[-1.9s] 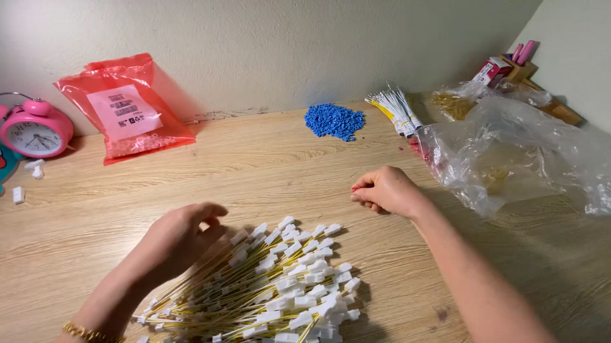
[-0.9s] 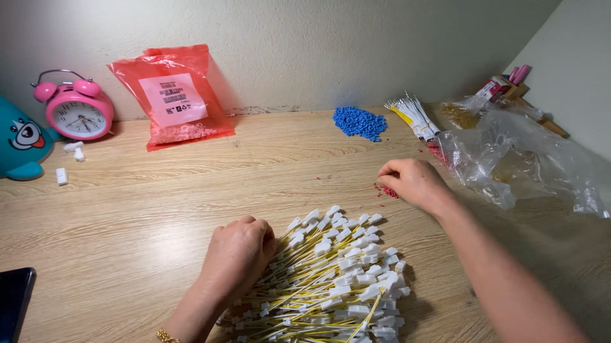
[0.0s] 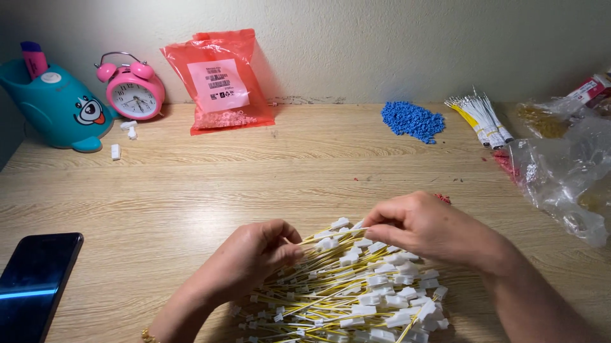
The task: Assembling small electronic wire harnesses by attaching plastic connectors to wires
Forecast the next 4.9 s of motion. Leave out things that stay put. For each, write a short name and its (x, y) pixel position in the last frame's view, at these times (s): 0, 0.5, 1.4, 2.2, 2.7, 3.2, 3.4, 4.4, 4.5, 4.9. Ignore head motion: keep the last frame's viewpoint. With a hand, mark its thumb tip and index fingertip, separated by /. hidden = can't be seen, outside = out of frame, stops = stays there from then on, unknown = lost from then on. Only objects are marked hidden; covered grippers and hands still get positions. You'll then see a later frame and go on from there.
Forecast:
yellow-white wire harness with white connectors: (330, 236) (333, 195) (281, 175) (286, 187) (280, 184) (293, 180) (301, 172) (307, 179) (304, 181) (315, 188)
left hand: (300, 251)/(296, 258) (289, 201)/(295, 199) (267, 178)/(271, 167) (278, 189)/(283, 186) (276, 185)/(281, 187) (276, 183)/(279, 186) (268, 182)/(270, 186) (278, 188)/(281, 185) (279, 187)/(281, 185) (309, 182)/(308, 178)
right hand: (367, 235)/(364, 237) (378, 190)/(386, 202) (273, 178)/(269, 180) (287, 188)/(287, 196) (279, 184)/(282, 192) (302, 176)/(307, 181) (324, 155)/(321, 156) (330, 182)/(333, 186) (324, 181)/(329, 185) (322, 183)/(316, 181)

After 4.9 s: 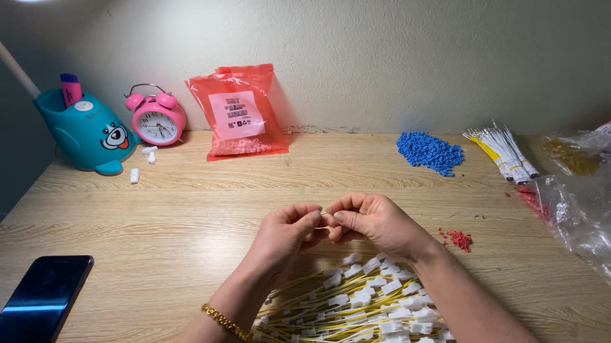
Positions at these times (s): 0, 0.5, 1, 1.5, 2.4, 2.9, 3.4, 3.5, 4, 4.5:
left hand: (321, 213)/(320, 209) (323, 215)/(327, 219) (316, 216)/(312, 209) (318, 216)/(316, 206) (314, 218)/(310, 206) (317, 219)/(315, 206) (315, 217)/(308, 205) stops
right hand: (334, 215)/(328, 212) (334, 216)/(331, 214) (327, 211)/(330, 208) (324, 218)/(321, 217) (324, 221)/(323, 219) stops

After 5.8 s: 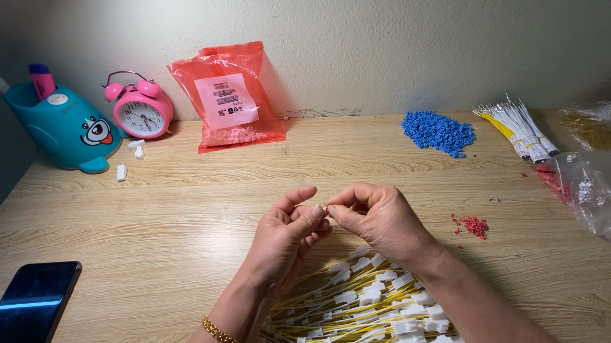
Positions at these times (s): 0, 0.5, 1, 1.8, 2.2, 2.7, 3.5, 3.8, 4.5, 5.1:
yellow-white wire harness with white connectors: (326, 210) (324, 210) (343, 198) stops
yellow-white wire harness with white connectors: hidden hidden (312, 270) (356, 207) (357, 214) (353, 218) (342, 218) (344, 209) (338, 216) (354, 219)
left hand: (319, 211)/(313, 192) (314, 204)/(305, 194) (312, 208)/(309, 189) (313, 200)/(326, 213) (349, 222)/(356, 227) (328, 224)/(327, 236) (330, 210)/(335, 224) (321, 209)/(326, 211) (320, 211)/(323, 226) (308, 217)/(305, 227)
right hand: (328, 210)/(324, 213) (337, 220)/(334, 219) (338, 276)/(345, 270) (408, 207)/(407, 213) (374, 219)/(370, 213) (384, 220)/(376, 218) (351, 216)/(361, 231) (357, 207)/(365, 223) (349, 214)/(359, 228) (421, 181)/(417, 182)

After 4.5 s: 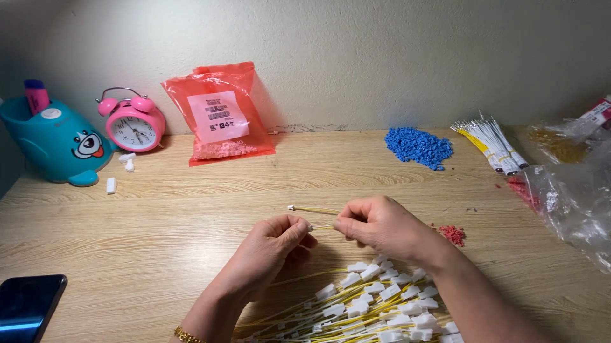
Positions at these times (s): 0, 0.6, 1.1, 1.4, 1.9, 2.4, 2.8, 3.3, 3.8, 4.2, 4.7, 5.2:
yellow-white wire harness with white connectors: (325, 227) (340, 230) (341, 229) (341, 230) (341, 230) (342, 231) (342, 231) (342, 231) (342, 231) (344, 231) (345, 231) (329, 234)
left hand: (308, 222)/(310, 237) (296, 229)/(293, 237) (297, 225)/(292, 233) (298, 225)/(294, 233) (297, 224)/(293, 235) (298, 224)/(295, 235) (299, 225)/(296, 236) (298, 224)/(296, 235) (298, 224)/(296, 235) (300, 226)/(297, 236) (303, 225)/(298, 236) (302, 235)/(300, 236)
right hand: (335, 225)/(345, 237) (401, 192)/(398, 194) (434, 224)/(434, 223) (427, 223)/(430, 222) (433, 222)/(429, 221) (437, 210)/(453, 224) (448, 217)/(429, 223) (456, 223)/(438, 230) (431, 228)/(431, 228) (428, 225)/(431, 232) (413, 212)/(410, 212) (333, 213)/(334, 214)

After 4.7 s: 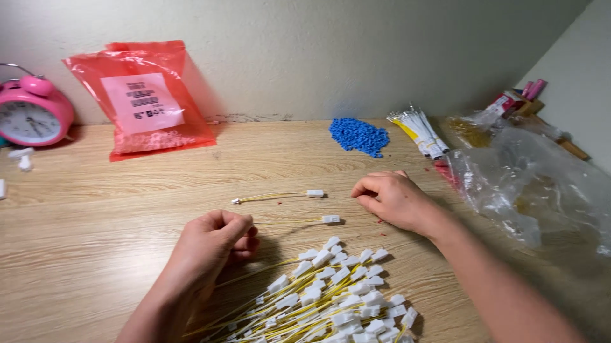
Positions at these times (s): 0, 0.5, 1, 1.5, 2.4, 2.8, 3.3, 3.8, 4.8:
yellow-white wire harness with white connectors: (295, 220) (280, 225) (274, 227) (263, 224) (261, 218) (256, 216) (257, 217) (259, 224) (261, 226)
left hand: (251, 218)/(246, 230) (251, 228)/(249, 230) (257, 216)/(259, 227) (253, 216)/(257, 225) (255, 215)/(259, 219) (249, 208)/(252, 211) (251, 210)/(256, 214) (256, 222)/(255, 229) (260, 223)/(261, 232)
right hand: (359, 197)/(356, 197) (283, 203)/(283, 205) (274, 202)/(278, 204) (257, 214)/(256, 216) (260, 213)/(256, 214) (258, 214)/(255, 210) (256, 214)/(250, 210) (259, 225)/(254, 218) (261, 225)/(259, 218)

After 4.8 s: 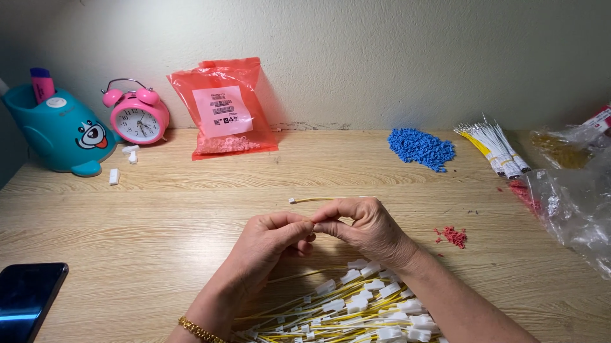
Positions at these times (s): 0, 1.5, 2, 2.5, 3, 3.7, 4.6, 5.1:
yellow-white wire harness with white connectors: (314, 230) (310, 223) (313, 221) (309, 217) (315, 195) stops
yellow-white wire harness with white connectors: hidden hidden hidden (308, 271) (299, 277) (333, 219) stops
left hand: (314, 227)/(315, 236) (306, 219)/(309, 229) (307, 219)/(310, 227) (307, 214)/(309, 219) (294, 207)/(286, 198) (303, 213)/(310, 219) (290, 207)/(295, 219) (289, 207)/(295, 219)
right hand: (315, 228)/(314, 222) (311, 226)/(312, 224) (319, 220)/(316, 222) (316, 223)/(312, 222) (318, 275)/(329, 269) (362, 221)/(370, 223) (415, 199)/(412, 199) (444, 258)/(444, 253)

